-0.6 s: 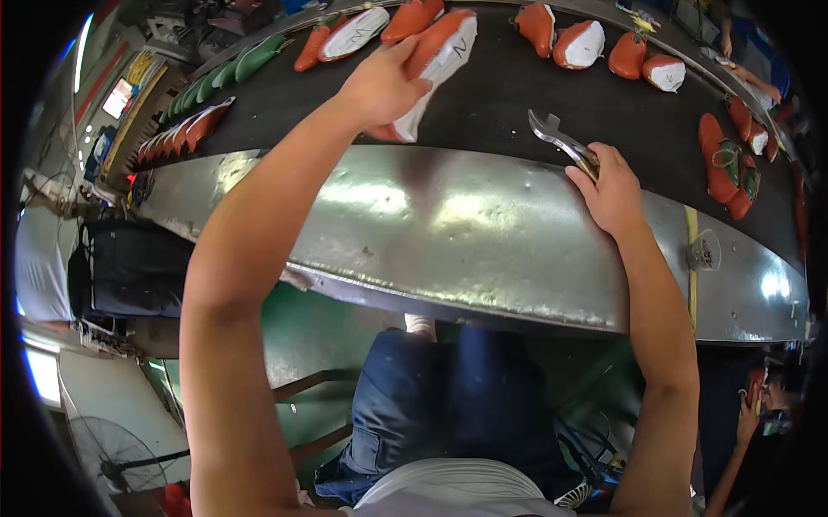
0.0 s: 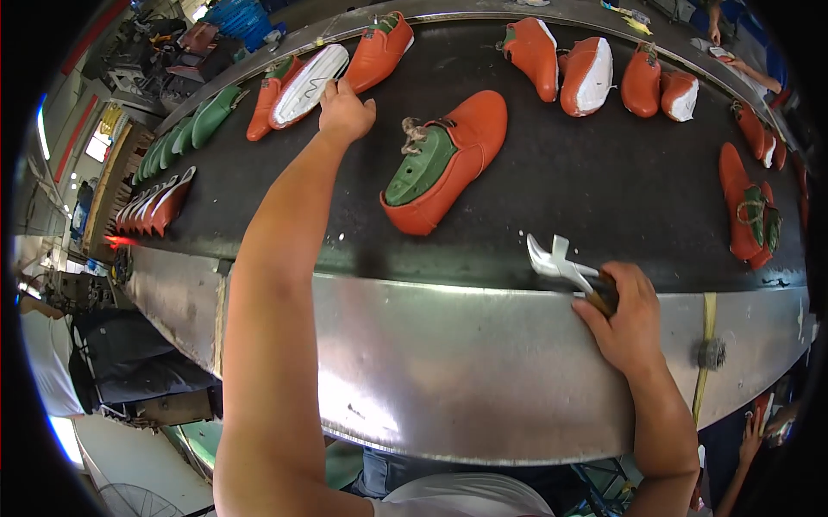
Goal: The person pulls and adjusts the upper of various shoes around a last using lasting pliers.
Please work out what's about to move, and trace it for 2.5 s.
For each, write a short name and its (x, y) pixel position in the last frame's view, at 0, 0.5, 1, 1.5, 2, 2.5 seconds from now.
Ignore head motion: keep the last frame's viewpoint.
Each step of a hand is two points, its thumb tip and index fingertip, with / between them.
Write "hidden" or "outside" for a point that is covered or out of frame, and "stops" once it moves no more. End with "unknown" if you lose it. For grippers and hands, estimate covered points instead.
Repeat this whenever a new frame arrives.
orange shoe with white insole: (378, 54) (356, 67) (322, 467) (478, 516) outside outside
metal lasting pliers: (576, 275) (569, 276) (560, 280) (566, 480) outside (438, 500)
left hand: (367, 96)/(345, 77) (343, 71)/(350, 96) (330, 489)/(324, 437) (493, 515)/(495, 479) outside/(416, 485) (391, 501)/(385, 478)
right hand: (581, 306)/(607, 271) (574, 310)/(599, 271) (566, 308)/(598, 274) (553, 498)/(555, 489) outside outside/(450, 509)

